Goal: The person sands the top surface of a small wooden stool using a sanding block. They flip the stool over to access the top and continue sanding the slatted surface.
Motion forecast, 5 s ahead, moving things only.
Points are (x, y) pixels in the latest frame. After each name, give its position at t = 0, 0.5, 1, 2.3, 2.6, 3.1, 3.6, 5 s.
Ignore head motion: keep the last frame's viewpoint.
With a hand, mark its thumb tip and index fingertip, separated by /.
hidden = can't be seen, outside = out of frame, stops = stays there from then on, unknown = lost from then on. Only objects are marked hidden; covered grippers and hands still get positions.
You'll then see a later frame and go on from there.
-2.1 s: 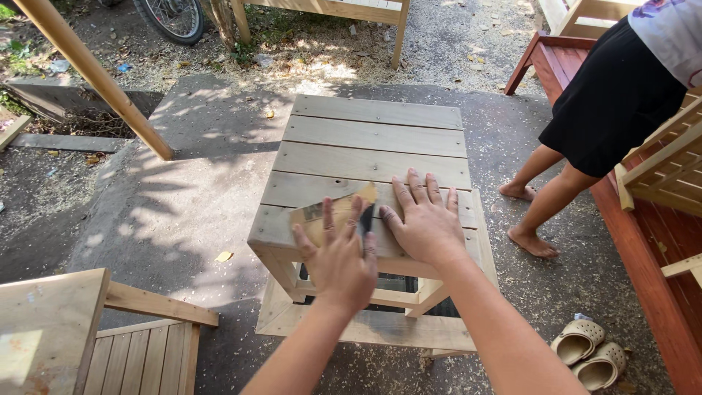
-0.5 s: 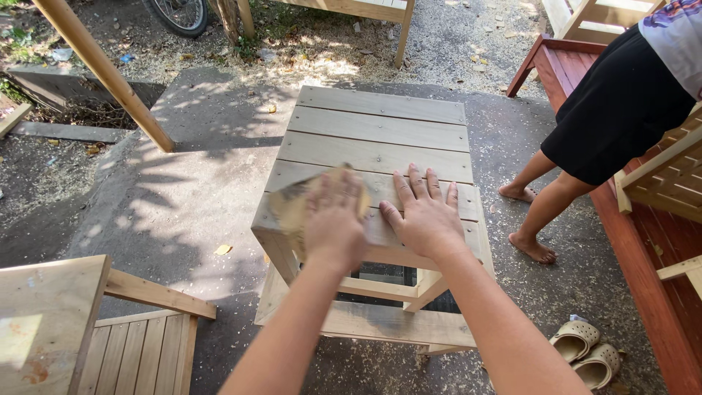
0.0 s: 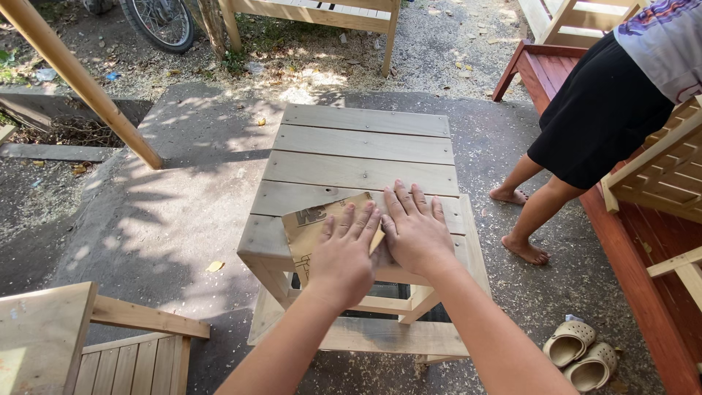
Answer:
brown sandpaper sheet: (327, 234) (309, 212) (313, 210) (330, 179) (325, 173) (313, 204) (308, 210) (323, 192)
left hand: (372, 244)/(372, 205) (347, 229)/(354, 197) (351, 217)/(360, 191) (349, 219)/(357, 191) (364, 178)/(349, 150) (349, 224)/(355, 188) (344, 232)/(354, 198) (365, 203)/(365, 172)
right hand: (383, 217)/(389, 187) (381, 227)/(387, 193) (373, 222)/(382, 190) (379, 204)/(391, 170) stops

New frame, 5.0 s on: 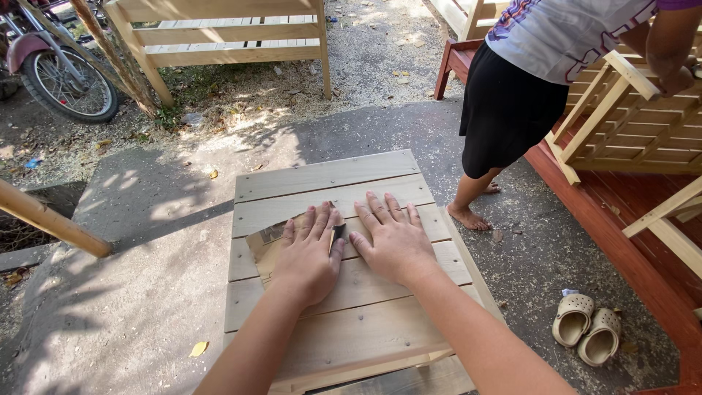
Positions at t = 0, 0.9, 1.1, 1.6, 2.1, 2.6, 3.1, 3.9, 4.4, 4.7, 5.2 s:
brown sandpaper sheet: (293, 244) (288, 290) (295, 240) (301, 248) (282, 253) (252, 271) (237, 303) (238, 263) (237, 213) (237, 280) (225, 291)
left hand: (341, 244)/(332, 210) (337, 299)/(335, 256) (344, 243)/(337, 207) (349, 253)/(343, 218) (330, 250)/(326, 217) (290, 274)/(286, 240) (280, 314)/(275, 272) (283, 262)/(268, 228) (275, 209)/(259, 183) (287, 288)/(275, 244) (286, 269)/(270, 233)
right hand: (355, 236)/(360, 201) (351, 236)/(358, 201) (353, 234)/(357, 201) (371, 224)/(372, 196) (370, 222)/(373, 193) (369, 223)/(372, 195) (367, 224)/(371, 196) (367, 232)/(371, 202) (367, 234)/(371, 203) stops

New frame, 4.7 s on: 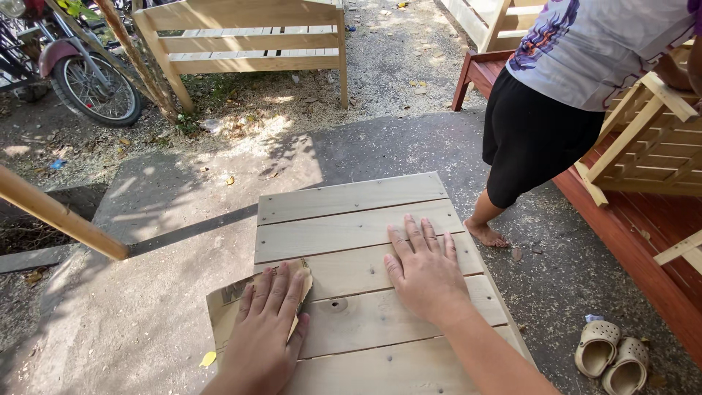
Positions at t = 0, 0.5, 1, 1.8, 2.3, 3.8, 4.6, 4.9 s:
brown sandpaper sheet: (257, 304) (243, 313) (262, 281) (256, 226) (261, 274) (275, 213) (296, 267) (300, 213)
left hand: (307, 313)/(295, 267) (305, 292)/(289, 253) (319, 258)/(301, 225) (307, 207)/(293, 185) (312, 276)/(314, 235) (318, 208)/(306, 184) (341, 281)/(338, 240) (345, 209)/(336, 184)
right hand: (388, 258)/(391, 224) (388, 263)/(390, 228) (387, 257)/(390, 223) (387, 261)/(390, 226) (384, 258)/(389, 224) (342, 224)/(350, 192) (360, 219)/(367, 190) (362, 219)/(368, 192)

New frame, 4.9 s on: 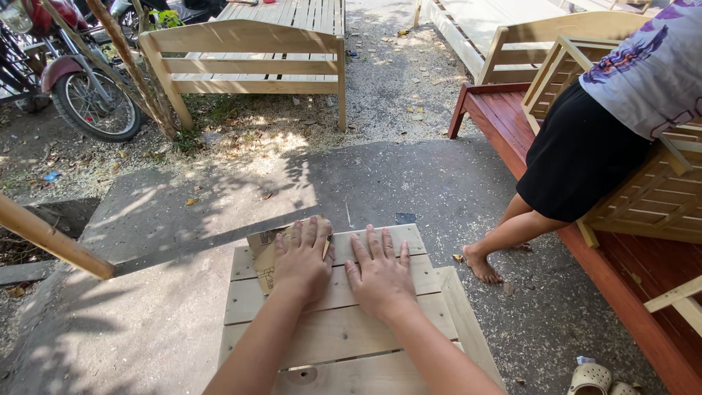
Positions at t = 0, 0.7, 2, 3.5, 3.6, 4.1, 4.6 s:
brown sandpaper sheet: (286, 252) (292, 270) (252, 313) (244, 254) (246, 278) (252, 255) (276, 251)
left hand: (331, 250)/(324, 223) (335, 276)/(326, 242) (289, 322)/(281, 282) (284, 247)/(276, 221) (288, 277)/(282, 244) (299, 248)/(291, 220) (318, 246)/(309, 219)

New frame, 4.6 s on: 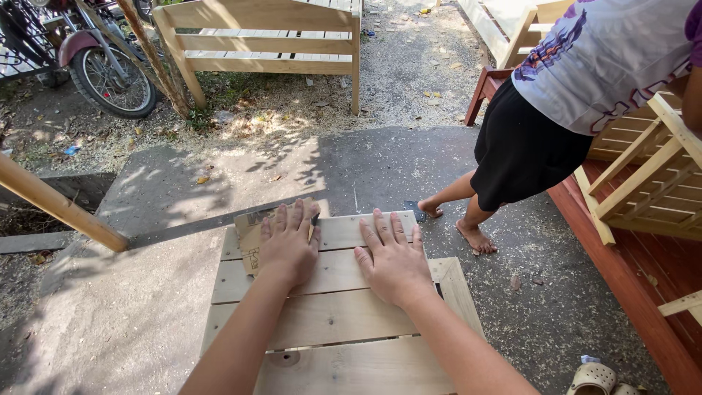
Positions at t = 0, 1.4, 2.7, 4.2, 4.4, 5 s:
brown sandpaper sheet: (274, 234) (304, 280) (241, 296) (244, 244) (252, 235) (258, 223)
left hand: (317, 231)/(309, 203) (343, 291)/(343, 252) (275, 303)/(268, 262) (281, 242)/(271, 213) (288, 240)/(286, 213) (295, 218)/(292, 196)
right hand: (358, 251)/(365, 220) (367, 239)/(375, 214) (364, 244)/(373, 214) (361, 238)/(371, 211) stops

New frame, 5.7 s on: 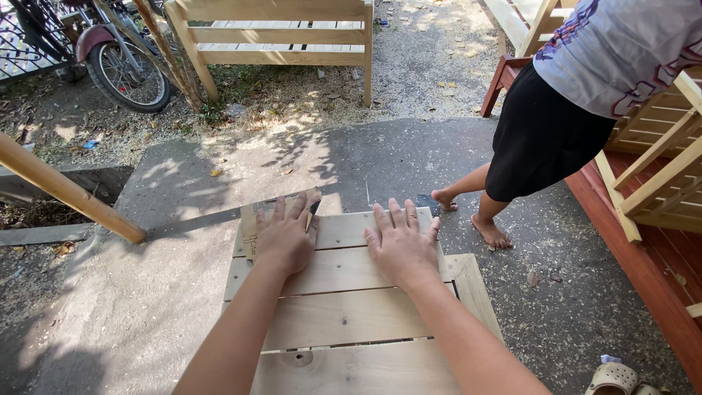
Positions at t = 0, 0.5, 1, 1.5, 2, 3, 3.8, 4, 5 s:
brown sandpaper sheet: (279, 223) (285, 254) (312, 258) (419, 225) (383, 224) (334, 222) (292, 225) (317, 223) (358, 220)
left hand: (316, 220)/(309, 196) (321, 260)/(322, 227) (341, 277)/(350, 256) (284, 251)/(268, 224) (266, 251)/(247, 233) (250, 240)/(227, 223) (248, 232)/(208, 221) (244, 231)/(204, 220) (250, 233)/(218, 216)
right hand: (369, 232)/(379, 204) (370, 231)/(380, 203) (369, 264)/(360, 211) (428, 260)/(418, 254) (375, 255)/(358, 246) (319, 245)/(304, 241) (274, 247)/(273, 246) (304, 244)/(288, 241) (344, 244)/(333, 239)

